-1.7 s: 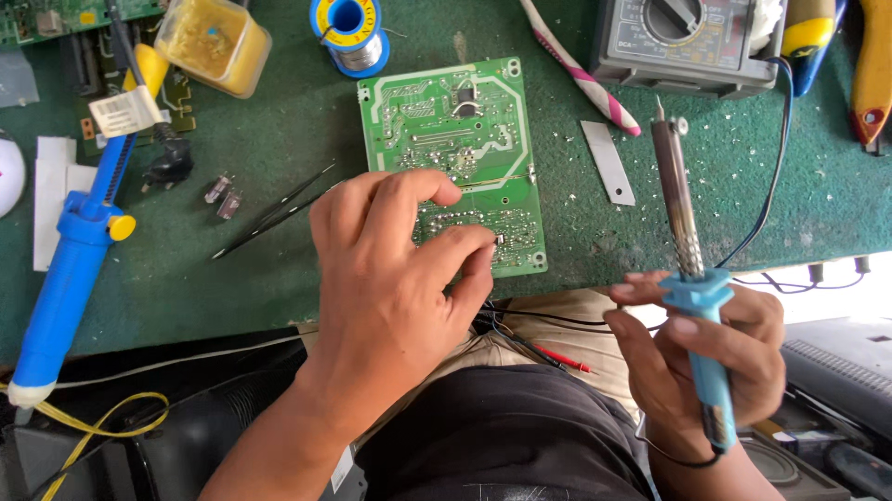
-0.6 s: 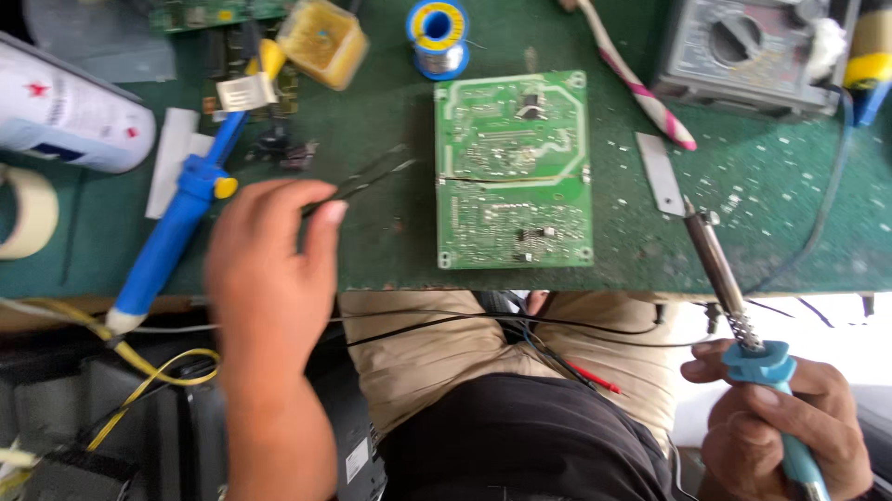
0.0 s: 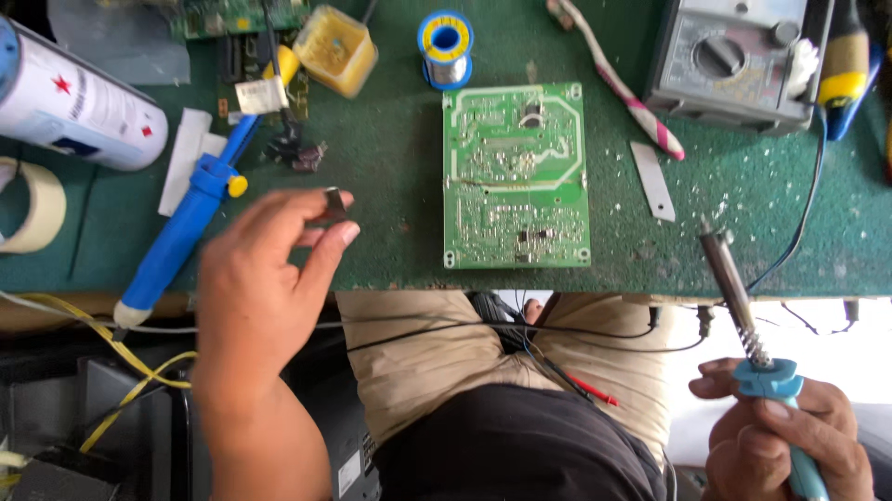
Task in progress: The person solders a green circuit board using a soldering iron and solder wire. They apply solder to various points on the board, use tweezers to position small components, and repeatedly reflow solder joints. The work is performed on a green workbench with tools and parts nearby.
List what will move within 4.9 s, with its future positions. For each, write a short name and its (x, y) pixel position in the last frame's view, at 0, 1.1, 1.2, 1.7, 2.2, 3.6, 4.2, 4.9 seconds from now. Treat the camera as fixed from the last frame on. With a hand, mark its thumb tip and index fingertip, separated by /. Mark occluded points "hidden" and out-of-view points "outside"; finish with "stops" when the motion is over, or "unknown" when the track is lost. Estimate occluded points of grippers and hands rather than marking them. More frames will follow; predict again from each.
light blue soldering iron: (765, 373) (678, 263) (705, 288) (759, 337) (721, 363) (668, 356) (653, 345) (649, 344)
black metal tweezers: (334, 206) (505, 219) (504, 209) (514, 212) (513, 210) (516, 219) stops
left hand: (346, 222)/(339, 210) (538, 236)/(531, 210) (533, 229)/(529, 206) (535, 225)/(533, 208) stops
right hand: (772, 433)/(775, 405) (612, 305)/(658, 298) (667, 337)/(685, 324) (762, 411)/(770, 383) (744, 395)/(776, 384) (689, 394)/(702, 377) (660, 385)/(682, 361) (658, 381)/(680, 361)

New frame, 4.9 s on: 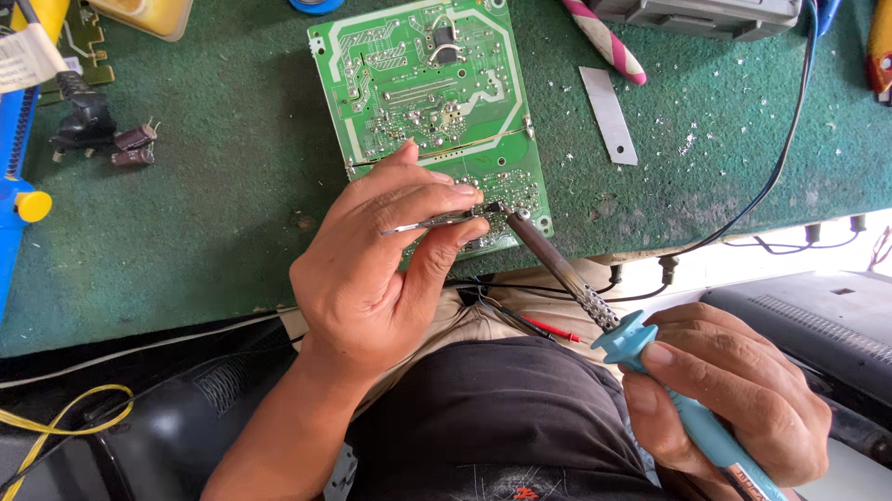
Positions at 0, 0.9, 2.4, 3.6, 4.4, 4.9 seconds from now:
left hand: (473, 219)/(466, 203) (472, 220)/(464, 202) (471, 219)/(472, 209) (470, 234)/(464, 221) (466, 235)/(467, 217) (472, 228)/(461, 225)

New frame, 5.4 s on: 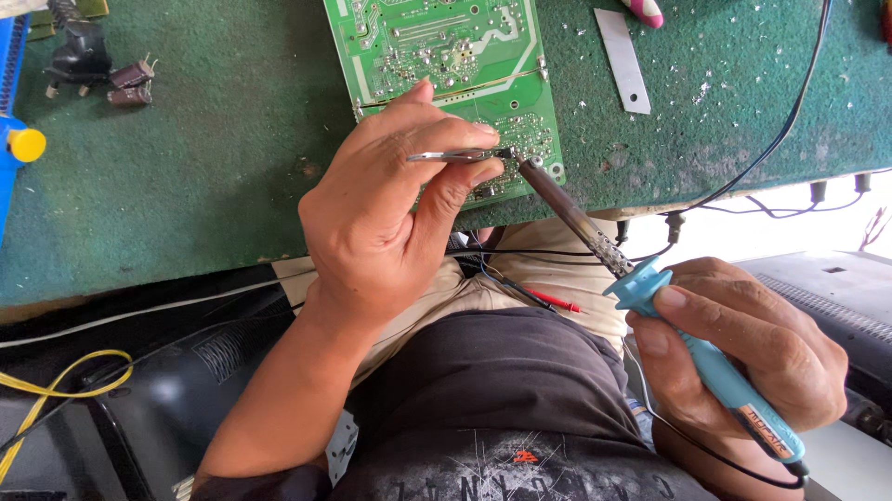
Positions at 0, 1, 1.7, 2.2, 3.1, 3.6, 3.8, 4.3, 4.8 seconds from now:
left hand: (483, 155)/(476, 153) (477, 162)/(473, 158) (475, 166)/(465, 167) (478, 165)/(478, 154) (481, 164)/(482, 165) (485, 163)/(482, 157) (482, 165)/(478, 161) (482, 173)/(476, 165) (478, 173)/(473, 170)
right hand: (647, 313)/(677, 296) (668, 324)/(682, 288) (669, 327)/(685, 287) (660, 320)/(681, 290) (640, 316)/(673, 300) (640, 313)/(671, 300) (642, 312)/(673, 300) (666, 333)/(676, 287) (659, 323)/(679, 289)

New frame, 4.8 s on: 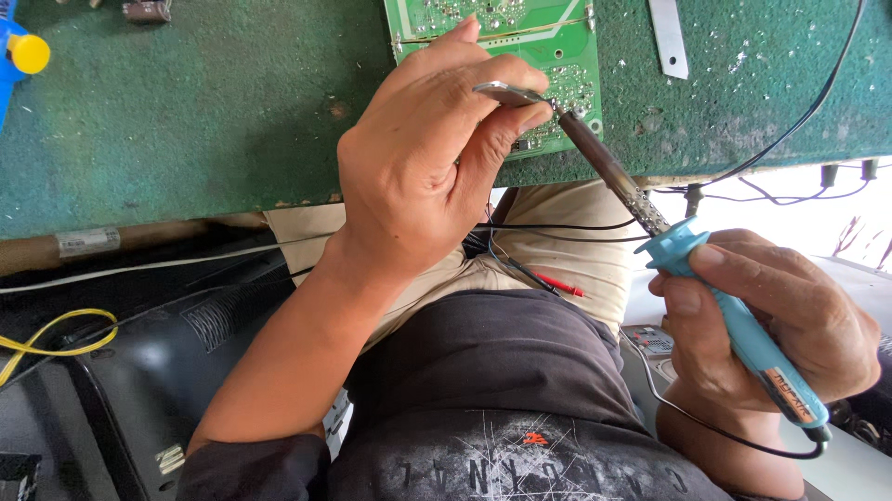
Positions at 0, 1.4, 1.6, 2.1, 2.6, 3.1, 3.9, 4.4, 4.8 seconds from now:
black metal tweezers: (510, 93) (506, 95) (505, 95) (507, 92) (499, 85) (470, 64) (485, 109) (483, 105) (481, 96)
left hand: (532, 104)/(523, 104) (531, 101)/(532, 96) (531, 99)/(533, 95) (535, 99)/(532, 86) (532, 97)/(526, 85) (521, 83)/(513, 70) (528, 97)/(526, 66) (528, 94)/(525, 63) (525, 85)/(523, 62)
right hand: (685, 284)/(711, 248) (682, 265)/(712, 248) (681, 260)/(707, 252) (679, 261)/(709, 254) (679, 263)/(709, 253) (681, 261)/(709, 247) (678, 293)/(702, 254) stops

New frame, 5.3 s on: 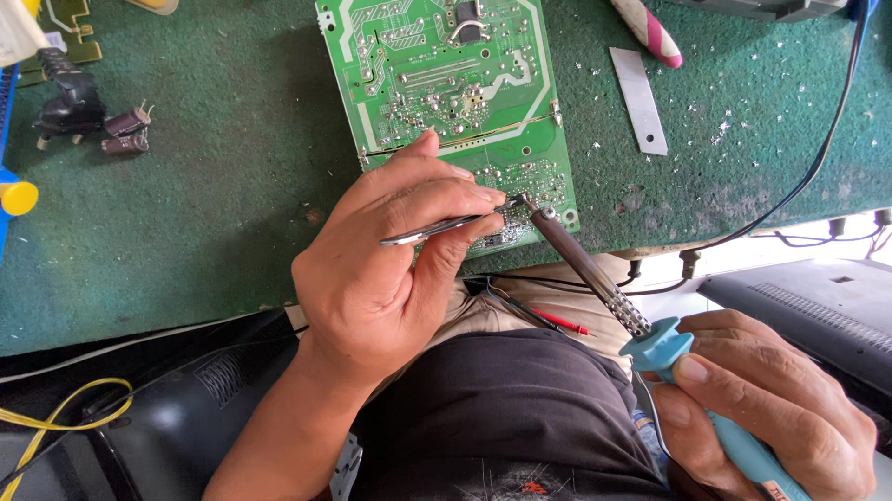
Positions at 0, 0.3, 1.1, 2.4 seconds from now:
light blue soldering iron: (652, 342) (652, 344) (663, 358) (760, 317)
left hand: (479, 217)/(478, 207) (480, 216)/(478, 207) (480, 218)/(480, 205) (460, 204)/(486, 196)
right hand: (664, 396)/(687, 363) (661, 396)/(685, 364) (679, 411)/(697, 375) (761, 330)/(782, 334)

